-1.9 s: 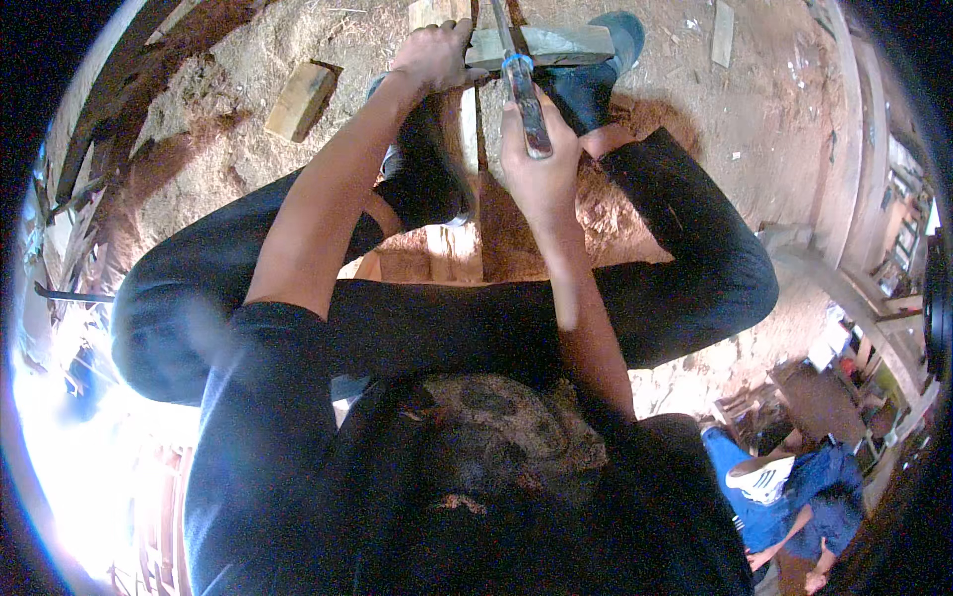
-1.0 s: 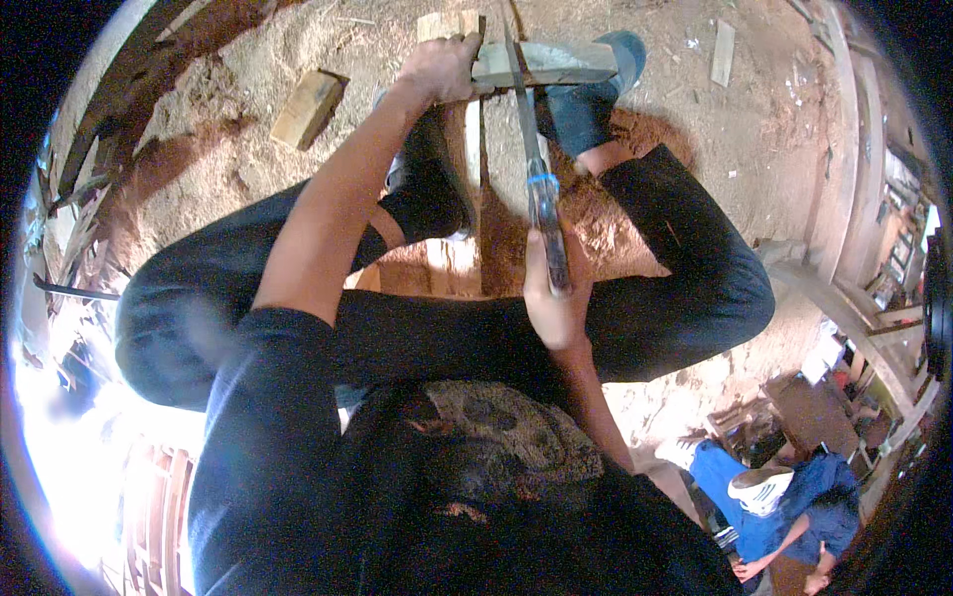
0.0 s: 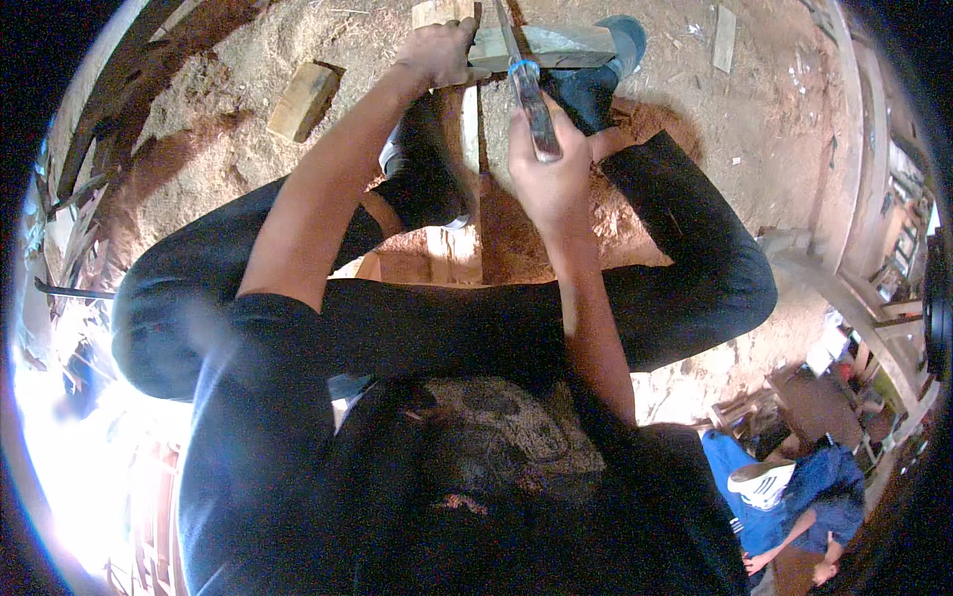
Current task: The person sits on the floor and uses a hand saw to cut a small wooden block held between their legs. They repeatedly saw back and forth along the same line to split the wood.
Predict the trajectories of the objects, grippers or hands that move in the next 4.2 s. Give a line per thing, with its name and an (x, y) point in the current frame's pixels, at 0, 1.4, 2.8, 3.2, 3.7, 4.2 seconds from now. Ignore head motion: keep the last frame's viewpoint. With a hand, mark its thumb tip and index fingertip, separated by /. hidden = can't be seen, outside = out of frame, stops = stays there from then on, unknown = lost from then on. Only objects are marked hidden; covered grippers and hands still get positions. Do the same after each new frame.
hand saw with blue-banded handle: (523, 72) (526, 72) (555, 205) (556, 187) (565, 225) (547, 192)
right hand: (526, 142)/(536, 117) (515, 121)/(525, 104) (557, 279)/(572, 245) (556, 259)/(568, 228) (569, 287)/(577, 257) (540, 236)/(553, 205)

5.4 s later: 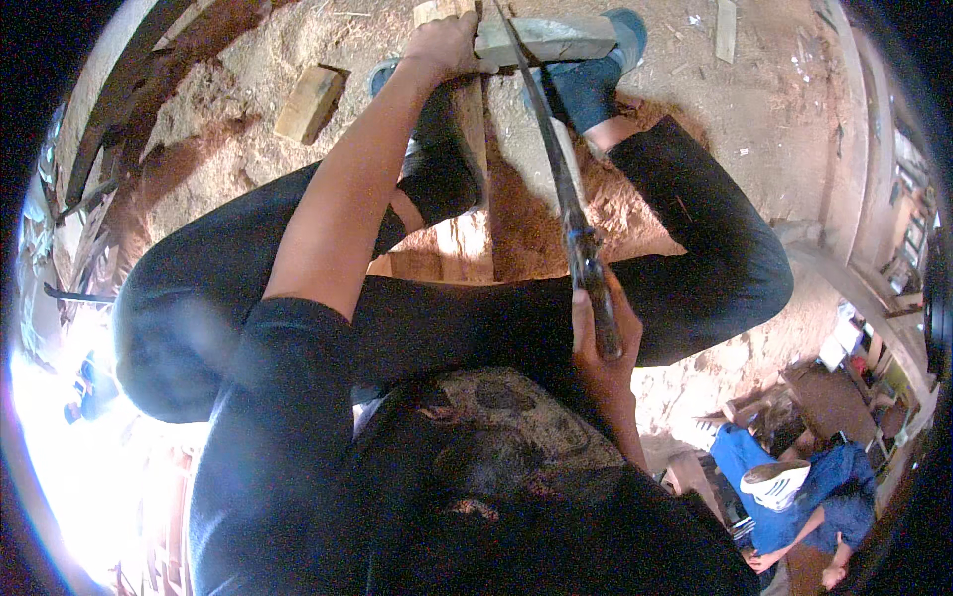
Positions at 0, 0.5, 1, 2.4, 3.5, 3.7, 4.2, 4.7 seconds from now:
hand saw with blue-banded handle: (570, 206) (550, 137) (538, 71) (560, 150) (581, 63) (597, 178) (586, 135) (571, 67)
long curved grey wooden block: (518, 40) (517, 40) (526, 37) (516, 46) (553, 36) (538, 32) (541, 33) (551, 35)
left hand: (486, 68)/(464, 23) (488, 65)/(471, 20) (486, 66)/(469, 26) (481, 73)/(464, 30) (512, 62)/(495, 21) (499, 57)/(480, 17) (512, 59)/(488, 18) (509, 66)/(491, 26)
right hand: (568, 262)/(578, 231) (559, 196)/(562, 177) (535, 127)/(538, 111) (566, 207)/(573, 182) (581, 128)/(582, 117) (597, 224)/(607, 190) (584, 190)/(596, 162) (562, 135)/(565, 122)

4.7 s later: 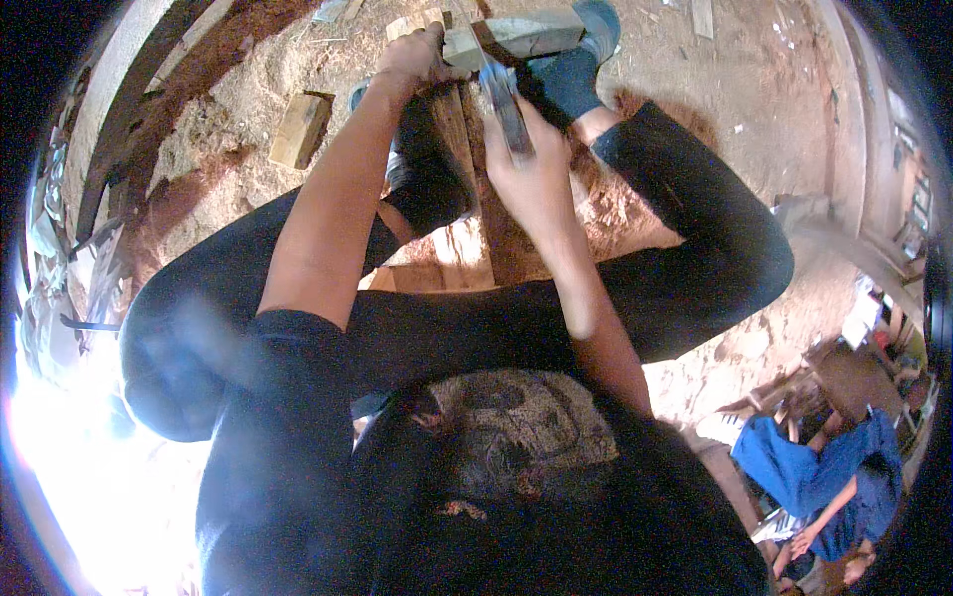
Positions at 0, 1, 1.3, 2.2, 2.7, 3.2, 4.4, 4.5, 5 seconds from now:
hand saw with blue-banded handle: (493, 74) (526, 188) (498, 110) (516, 178) (497, 69) (531, 64) (515, 143) (520, 145) (531, 159)
long curved grey wooden block: (491, 39) (477, 44) (479, 45) (470, 47) (481, 34) (464, 41) (479, 52) stops
left hand: (454, 79)/(430, 42) (437, 74)/(414, 40) (452, 81)/(425, 42) (434, 78)/(414, 44) (456, 70)/(418, 17) (448, 82)/(419, 44) (465, 95)/(435, 48) stops
right hand: (494, 148)/(499, 133) (528, 248)/(543, 215) (506, 185)/(520, 150) (524, 237)/(531, 205) (505, 108)/(507, 96) (541, 113)/(545, 92) (535, 206)/(548, 171) (542, 215)/(556, 176) (552, 233)/(562, 191)

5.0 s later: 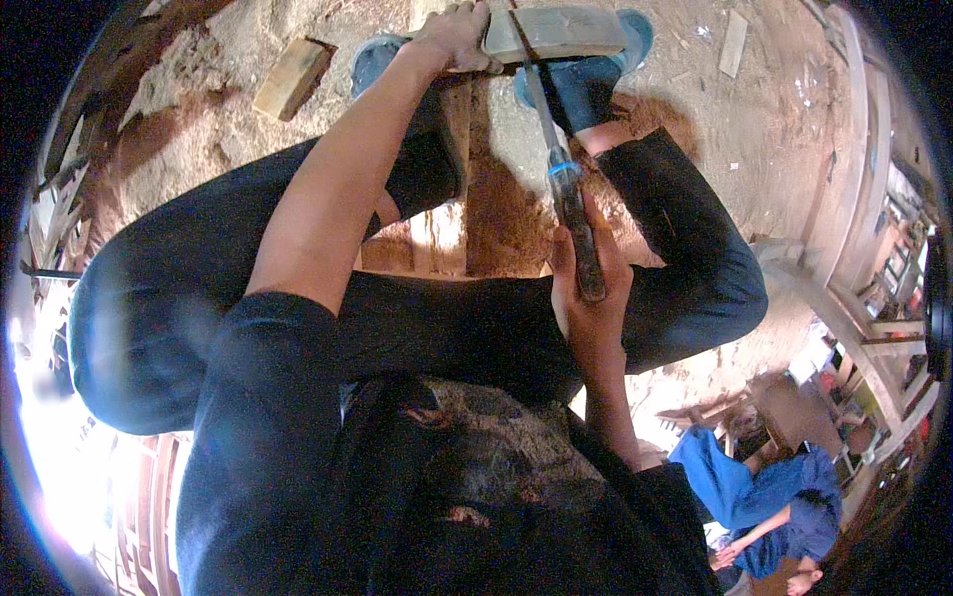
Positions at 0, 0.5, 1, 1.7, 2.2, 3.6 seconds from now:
hand saw with blue-banded handle: (558, 156) (563, 174) (564, 174) (553, 171) (582, 156) (553, 155)
left hand: (494, 72)/(478, 19) (492, 68)/(471, 17) (488, 71)/(480, 16) (499, 71)/(474, 18) (492, 70)/(488, 36) (488, 62)/(477, 14)
right hand: (562, 235)/(581, 196) (572, 257)/(591, 216) (562, 259)/(587, 216) (558, 251)/(577, 217) (584, 242)/(610, 205) (553, 233)/(577, 197)

